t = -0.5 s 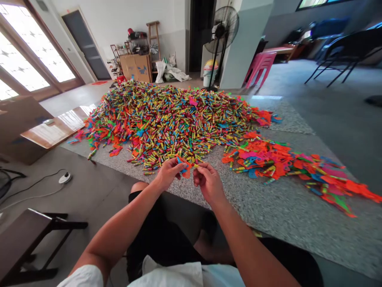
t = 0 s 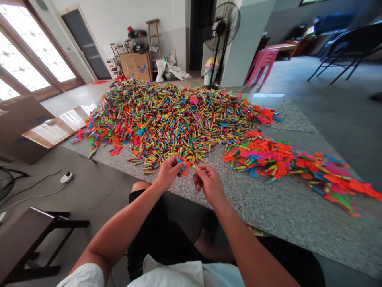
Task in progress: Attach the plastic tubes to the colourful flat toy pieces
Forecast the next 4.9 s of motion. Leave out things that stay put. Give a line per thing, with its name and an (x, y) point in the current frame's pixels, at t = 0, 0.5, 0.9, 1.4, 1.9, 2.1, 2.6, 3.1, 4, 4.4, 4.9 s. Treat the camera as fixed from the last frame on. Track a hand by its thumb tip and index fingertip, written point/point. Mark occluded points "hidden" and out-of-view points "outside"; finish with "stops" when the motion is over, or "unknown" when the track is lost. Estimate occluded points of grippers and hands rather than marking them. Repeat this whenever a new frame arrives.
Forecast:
blue and orange flat toy piece: (183, 166) (221, 155) hidden hidden hidden hidden hidden hidden hidden hidden hidden
yellow tube with green tip: (195, 167) (231, 161) hidden hidden hidden hidden hidden hidden hidden hidden hidden
orange flat toy piece with green stem: hidden hidden hidden hidden (151, 144) (175, 163) (177, 167) (179, 170) hidden hidden hidden
left hand: (188, 162)/(184, 165) (160, 152)/(159, 153) (135, 152)/(132, 153) unknown
right hand: (196, 167)/(197, 171) (225, 160)/(226, 167) (194, 170)/(193, 168) (184, 171)/(184, 168) (188, 159)/(188, 160) (186, 158)/(186, 156) (190, 164)/(188, 162) (188, 165)/(186, 167) (218, 161)/(215, 158) (171, 171)/(170, 169) (180, 169)/(183, 168)

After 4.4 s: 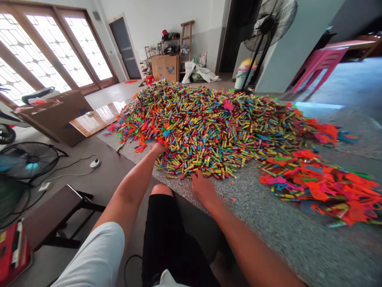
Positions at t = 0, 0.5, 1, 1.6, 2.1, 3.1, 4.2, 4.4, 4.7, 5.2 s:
orange flat toy piece: (161, 141) (160, 141) (203, 161) (208, 164) (209, 165) hidden (275, 197) stops
pink and yellow plastic tube: hidden (209, 182) (215, 175) (221, 177) (224, 178) hidden hidden hidden hidden hidden
red plastic tube: hidden (196, 185) (196, 185) (196, 185) (196, 185) (196, 185) (207, 192) (208, 193) (208, 192) (220, 184)
left hand: (169, 149)/(165, 148) (164, 138)/(158, 141) (210, 165)/(208, 163) (216, 169)/(214, 166) (217, 172)/(212, 168) (153, 157)/(154, 155) unknown
right hand: (194, 181)/(192, 178) (206, 181)/(209, 180) (217, 175)/(218, 175) (227, 177)/(226, 179) (228, 176)/(226, 177) (206, 187)/(207, 183) (211, 195)/(210, 195) (211, 195)/(210, 195) (211, 195)/(210, 195) (218, 185)/(217, 184)

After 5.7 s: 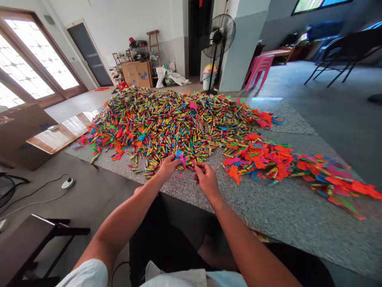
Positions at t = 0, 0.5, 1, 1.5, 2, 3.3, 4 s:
red plastic tube: (195, 164) (201, 163) (196, 170) (195, 172) (191, 179) hidden hidden
blue flat toy piece: (178, 155) (191, 166) (192, 175) (190, 178) (187, 184) hidden hidden
small pink plastic piece: (183, 161) (183, 185) stops
left hand: (184, 160)/(182, 159) (192, 169)/(185, 174) (192, 178)/(188, 181) (190, 178)/(188, 181) (188, 182)/(184, 187) (134, 159)/(132, 153) (135, 157)/(130, 157)
right hand: (194, 164)/(194, 166) (199, 162)/(197, 161) (199, 169)/(196, 169) (198, 171)/(197, 171) (195, 179)/(193, 180) (156, 182)/(153, 177) (144, 172)/(142, 172)

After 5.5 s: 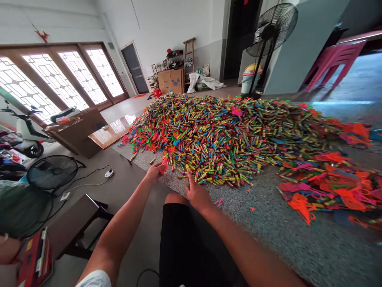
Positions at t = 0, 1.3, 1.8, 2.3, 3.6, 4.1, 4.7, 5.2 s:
orange and pink flat toy piece: (163, 167) (219, 185) (294, 180) hidden hidden hidden hidden hidden
yellow plastic tube: (188, 177) (232, 193) (309, 191) hidden hidden hidden hidden hidden
orange and green flat toy piece: hidden hidden hidden (166, 153) (215, 188) (215, 185) (215, 182) (216, 186)
foil-wrapped plastic tube: hidden hidden hidden (199, 184) (228, 188) (243, 182) (230, 189) (231, 195)
left hand: (168, 163)/(166, 165) (225, 184)/(216, 182) (177, 158)/(176, 159) (169, 153)/(165, 155) (221, 196)/(215, 195) (227, 193)/(223, 196) (226, 191)/(222, 194) (224, 197)/(218, 201)
right hand: (188, 187)/(186, 173) (232, 196)/(230, 192) (304, 188)/(300, 190) (205, 190)/(200, 185) (225, 190)/(225, 188) (239, 181)/(237, 185) (233, 189)/(232, 188) (231, 196)/(229, 194)

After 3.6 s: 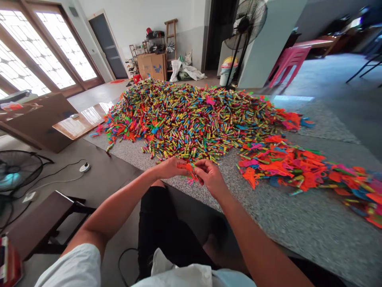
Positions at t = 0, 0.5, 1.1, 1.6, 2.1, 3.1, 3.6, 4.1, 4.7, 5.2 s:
foil-wrapped plastic tube: (196, 166) (208, 160) (198, 167) (198, 171) (201, 173) hidden hidden hidden hidden hidden
blue and pink flat toy piece: hidden hidden hidden hidden hidden hidden hidden (166, 129) (177, 131) (183, 151)
pink and green flat toy piece: hidden hidden hidden hidden hidden hidden hidden (167, 135) (183, 154) (183, 154)
right hand: (193, 167)/(195, 166) (205, 159)/(204, 163) (200, 166)/(200, 166) (198, 172)/(197, 171) (202, 172)/(204, 172) (189, 168)/(186, 160) (188, 172)/(186, 166) (187, 172)/(185, 165) (191, 174)/(190, 171) (194, 176)/(193, 176)

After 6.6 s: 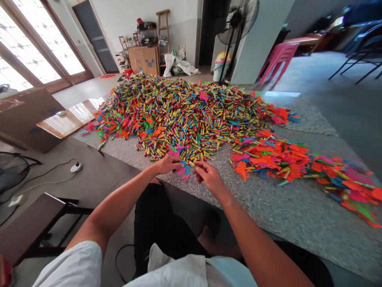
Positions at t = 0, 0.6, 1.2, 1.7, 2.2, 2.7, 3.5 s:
blue and pink flat toy piece: (186, 169) (185, 171) (214, 158) (228, 158) stops
yellow-green plastic tube: (193, 165) (192, 168) (225, 162) hidden hidden hidden hidden
pink and green flat toy piece: (177, 149) (177, 149) (177, 149) (177, 149) (177, 143) (191, 153) (198, 157)
yellow striped plastic tube: hidden hidden hidden hidden (188, 163) (197, 160) (206, 163)
left hand: (184, 166)/(180, 170) (185, 171)/(181, 175) (175, 149)/(174, 153) (176, 153)/(170, 144) (174, 145)/(168, 146) (193, 161)/(189, 164) (197, 158)/(193, 168)
right hand: (195, 168)/(193, 164) (195, 172)/(190, 168) (226, 164)/(225, 162) (169, 173)/(169, 169) (182, 164)/(185, 164) (198, 161)/(199, 160) (207, 161)/(206, 162)

